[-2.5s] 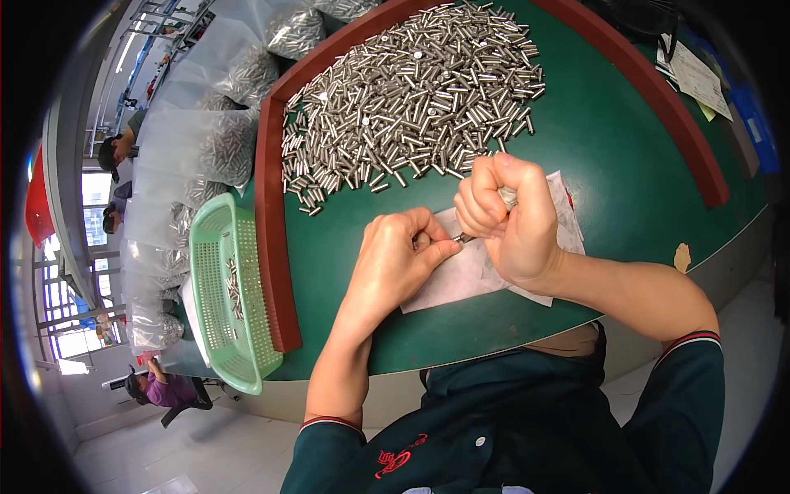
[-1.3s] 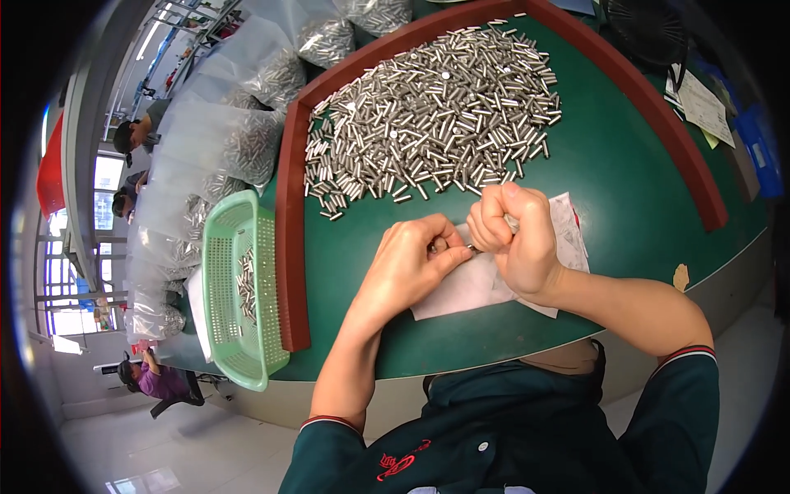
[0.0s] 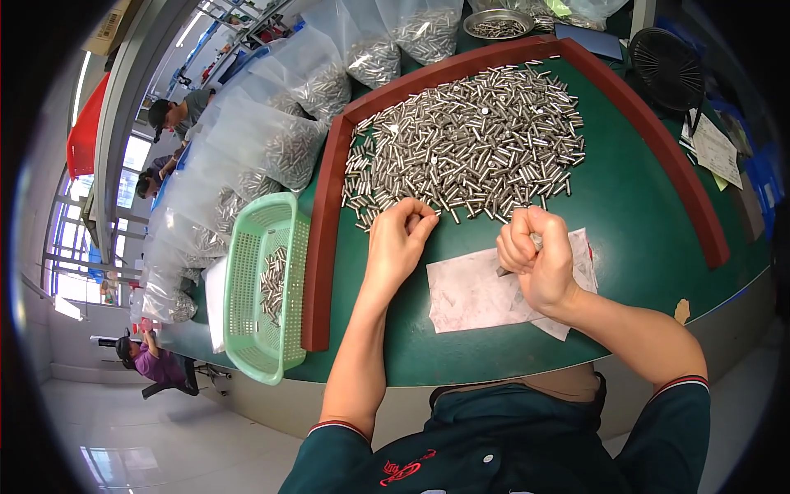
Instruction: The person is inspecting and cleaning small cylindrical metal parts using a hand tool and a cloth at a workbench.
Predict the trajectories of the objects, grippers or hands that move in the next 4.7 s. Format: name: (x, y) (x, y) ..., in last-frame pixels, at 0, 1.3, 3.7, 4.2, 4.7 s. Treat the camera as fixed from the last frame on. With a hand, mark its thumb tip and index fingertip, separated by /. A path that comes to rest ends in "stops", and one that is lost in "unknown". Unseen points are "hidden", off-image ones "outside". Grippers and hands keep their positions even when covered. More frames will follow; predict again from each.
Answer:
left hand: (429, 220)/(424, 219) (430, 218)/(424, 218) (451, 218)/(446, 221) (440, 211)/(449, 211) (450, 218)/(461, 226)

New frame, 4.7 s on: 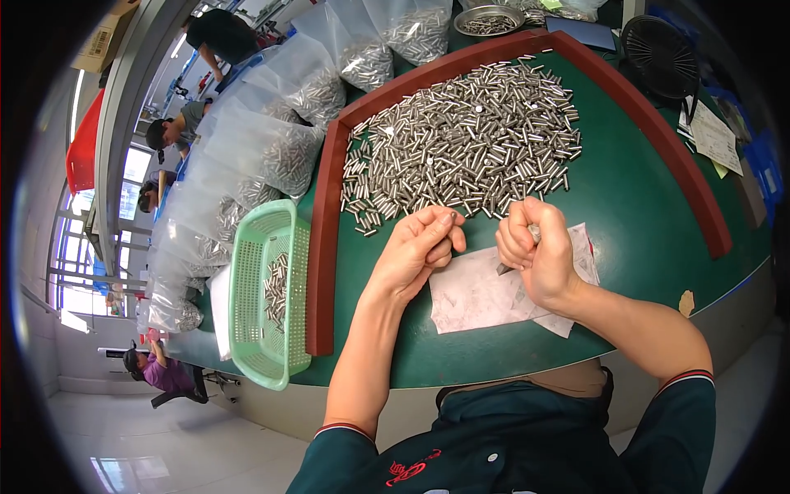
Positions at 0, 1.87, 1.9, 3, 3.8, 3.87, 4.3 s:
small metal cylinder: (452, 217) (489, 265) (490, 264) hidden hidden hidden hidden
left hand: (447, 217)/(458, 224) (485, 267)/(474, 269) (485, 267)/(474, 268) (237, 247)/(233, 248) (411, 199)/(403, 204) (412, 197)/(405, 201) (416, 207)/(407, 208)

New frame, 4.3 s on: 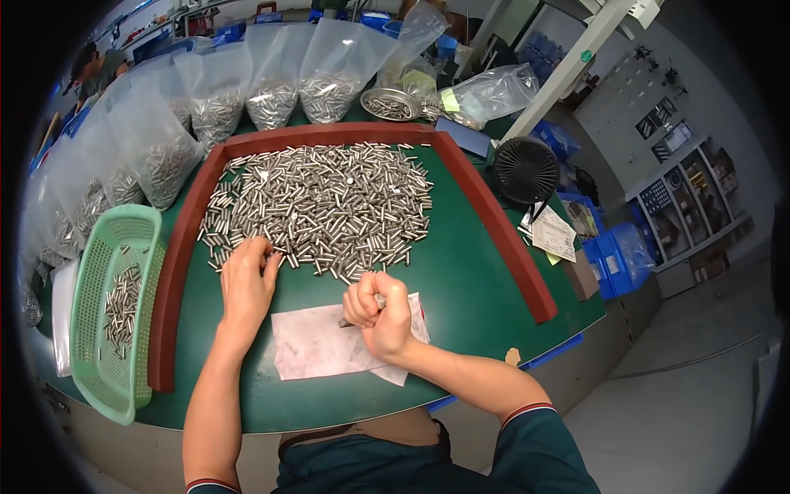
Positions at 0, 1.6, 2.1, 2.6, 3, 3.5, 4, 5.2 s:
small metal cylinder: hidden (279, 247) (335, 323) (337, 323) (334, 324) (334, 321) (300, 277) hidden
left hand: (271, 258)/(263, 257) (272, 246)/(282, 248) (333, 329)/(323, 325) (329, 327)/(322, 326) (327, 327)/(320, 325) (325, 323)/(316, 319) (292, 271)/(299, 275) (282, 269)/(285, 263)

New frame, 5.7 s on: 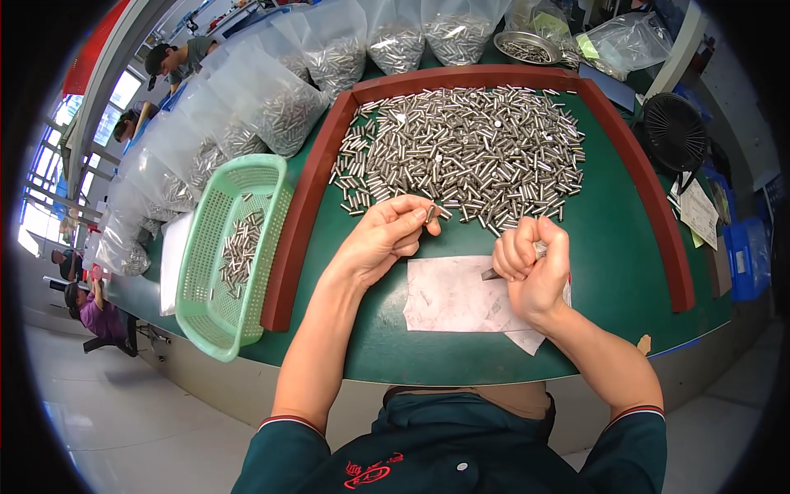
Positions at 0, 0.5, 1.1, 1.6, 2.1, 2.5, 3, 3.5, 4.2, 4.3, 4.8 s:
metal scraping tool with wrapped handle: (513, 262) (512, 262) (512, 261) (512, 262) (512, 263) (517, 263) (511, 264) (506, 266) (494, 273) (497, 273) (501, 265)
small metal cylinder: hidden hidden (399, 214) (420, 205) (420, 209) (464, 275) (465, 280) (463, 280) (465, 279) (468, 269) hidden
left hand: (422, 210)/(431, 213) (389, 189)/(388, 203) (397, 220)/(379, 223) (410, 205)/(418, 201) (414, 207)/(425, 209) (463, 277)/(452, 270) (459, 285)/(446, 280) (456, 286)/(444, 282) (458, 283)/(445, 279) (460, 272)/(447, 271) (405, 181)/(401, 186)

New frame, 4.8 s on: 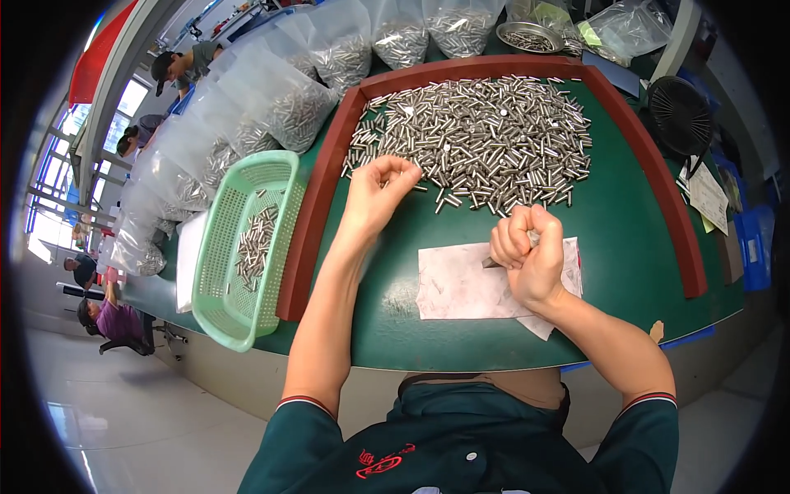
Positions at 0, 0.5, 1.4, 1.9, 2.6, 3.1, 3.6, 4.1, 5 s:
small metal cylinder: hidden (469, 240) (479, 262) hidden hidden hidden hidden hidden hidden
small metal cylinder: hidden hidden hidden hidden (397, 169) (425, 189) (439, 191) (474, 239) (472, 258)
left hand: (415, 171)/(411, 176) (459, 243)/(450, 243) (474, 264)/(461, 261) (481, 261)/(472, 257) (394, 175)/(387, 189) (416, 185)/(418, 187) (432, 194)/(438, 191) (467, 240)/(460, 241) (464, 265)/(452, 261)
right hand: (527, 207)/(525, 249) (526, 209)/(525, 247) (534, 213)/(527, 251) (508, 202)/(504, 245) (525, 193)/(524, 240) (530, 194)/(528, 239) (531, 189)/(530, 234) stops

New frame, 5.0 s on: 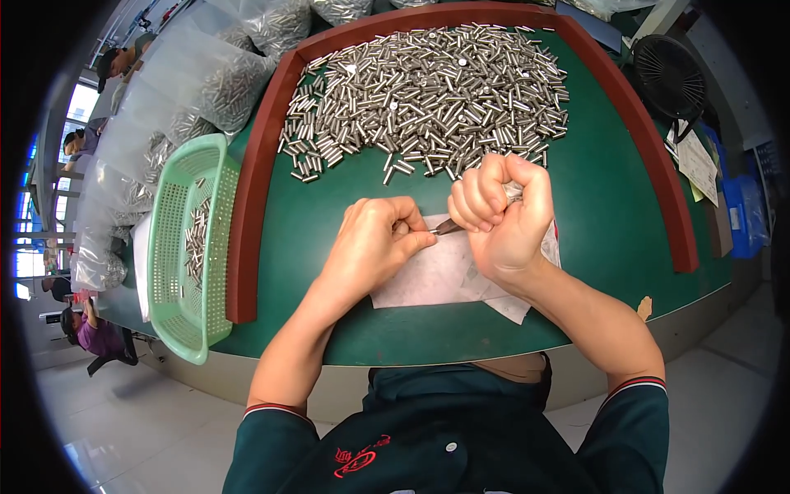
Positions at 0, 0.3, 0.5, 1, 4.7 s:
right hand: (503, 156)/(503, 205) (501, 156)/(497, 208) (502, 160)/(499, 210) (483, 173)/(482, 221) (497, 156)/(496, 206)

